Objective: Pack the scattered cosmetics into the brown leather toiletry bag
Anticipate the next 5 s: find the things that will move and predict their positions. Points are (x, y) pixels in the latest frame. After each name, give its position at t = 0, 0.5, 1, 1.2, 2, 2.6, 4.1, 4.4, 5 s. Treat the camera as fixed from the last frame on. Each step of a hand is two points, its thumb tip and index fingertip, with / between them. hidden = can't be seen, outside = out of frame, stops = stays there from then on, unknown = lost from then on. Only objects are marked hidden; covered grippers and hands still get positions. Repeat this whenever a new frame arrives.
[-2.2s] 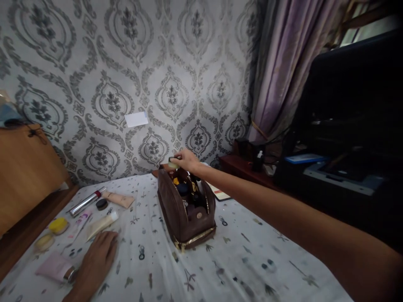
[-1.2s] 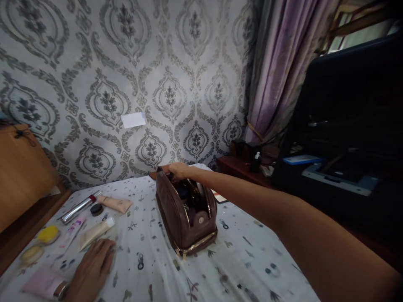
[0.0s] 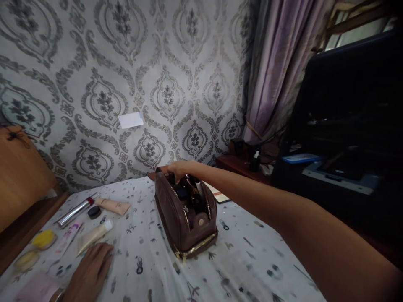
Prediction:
jar with bright yellow lid: (44, 240) (44, 240) (44, 240) (44, 240) (44, 240) (44, 240) (40, 234) (73, 236) (112, 254)
small jar with pale gold lid: hidden hidden (102, 255) (111, 256) (114, 252) (112, 255) stops
left hand: (110, 257)/(113, 248) (106, 257)/(110, 248) (99, 265)/(105, 239) (108, 267)/(112, 240) (110, 267)/(116, 238) (95, 242)/(104, 229) (48, 230)/(43, 230) (79, 236)/(76, 226) (115, 256)/(113, 241)
right hand: (178, 182)/(170, 177) (134, 257)/(144, 254) (114, 260)/(110, 253) (116, 267)/(112, 253) (117, 264)/(113, 249) (119, 258)/(118, 243) (121, 261)/(116, 246) (121, 263)/(115, 245) (115, 267)/(111, 243)

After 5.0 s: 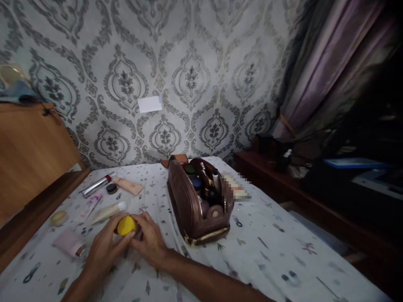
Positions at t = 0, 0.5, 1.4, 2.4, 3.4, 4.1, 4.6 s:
jar with bright yellow lid: (127, 226) (129, 229) (141, 220) (135, 234) (137, 233) (137, 234) (163, 188)
left hand: (130, 229)/(128, 216) (123, 228)/(123, 216) (135, 236)/(136, 217) (129, 225)/(139, 249) (138, 245)/(135, 228) (138, 244)/(134, 224) (138, 242)/(137, 228)
right hand: (129, 238)/(126, 217) (124, 243)/(127, 221) (134, 234)/(140, 211) (140, 228)/(137, 219) (140, 231)/(141, 222) (136, 237)/(137, 221) (166, 195)/(164, 176)

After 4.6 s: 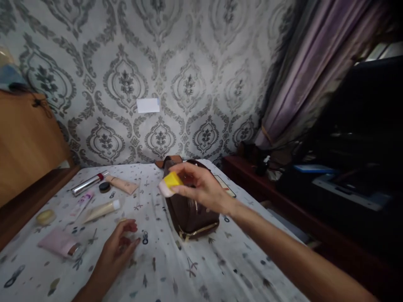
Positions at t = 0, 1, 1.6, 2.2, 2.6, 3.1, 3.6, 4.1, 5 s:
jar with bright yellow lid: (170, 184) (195, 187) hidden hidden (197, 193) stops
left hand: (137, 237)/(135, 224) (140, 238)/(139, 230) (140, 242)/(141, 234) (140, 241)/(142, 235) (139, 241)/(142, 236) (139, 240)/(142, 237) (128, 232)/(130, 227) (123, 229)/(126, 221) (122, 233)/(124, 215)
right hand: (172, 190)/(169, 173) (198, 191)/(193, 187) (197, 191)/(194, 188) (197, 193)/(194, 190) (200, 192)/(196, 188) (139, 264)/(147, 262) (136, 242)/(136, 228) (142, 237)/(138, 238) (142, 236)/(137, 238)

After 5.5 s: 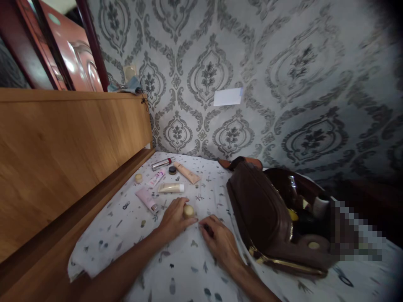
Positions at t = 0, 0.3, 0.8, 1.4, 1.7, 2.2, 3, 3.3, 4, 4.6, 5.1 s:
small jar with black lid: (173, 170) (173, 170) (173, 170) (173, 167) (182, 175) (198, 202) (204, 207) (206, 210) (237, 202) (291, 173) (278, 182)
left hand: (192, 218)/(190, 202) (184, 206)/(185, 196) (177, 185)/(178, 177) (181, 167)/(178, 167) (181, 168)/(186, 175) (202, 209)/(200, 197) (206, 215)/(203, 202) (209, 222)/(202, 205) (209, 219)/(206, 210) (210, 221)/(206, 212) (211, 224)/(207, 215)
right hand: (203, 227)/(198, 227) (204, 227)/(198, 227) (196, 222)/(193, 210) (197, 223)/(194, 208) (198, 218)/(195, 207) (203, 208)/(204, 196) (212, 207)/(208, 200) (209, 217)/(207, 202) (246, 206)/(237, 190) (289, 176)/(284, 168) (279, 186)/(270, 176)

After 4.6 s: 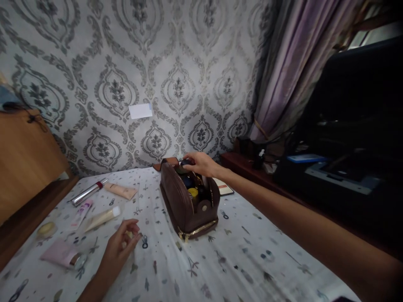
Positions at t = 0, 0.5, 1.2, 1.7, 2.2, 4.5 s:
small jar with black lid: (187, 163) (185, 171) (189, 162) (192, 180) (192, 185) hidden
right hand: (184, 166)/(182, 161) (184, 174)/(179, 169) (188, 165)/(183, 160) (192, 186)/(186, 178) (192, 190)/(191, 185) (120, 237)/(103, 236)

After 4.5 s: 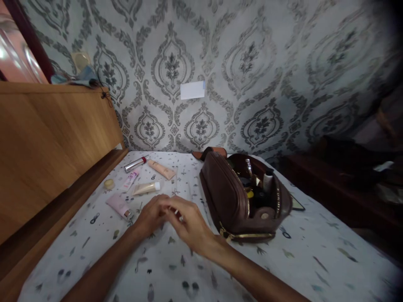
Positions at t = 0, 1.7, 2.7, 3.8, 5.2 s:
small jar with pale gold lid: hidden (247, 154) (244, 168) (242, 171) (242, 171)
right hand: (169, 214)/(155, 207) (245, 156)/(244, 152) (242, 171)/(243, 170) (167, 196)/(164, 193) (165, 201)/(161, 203)

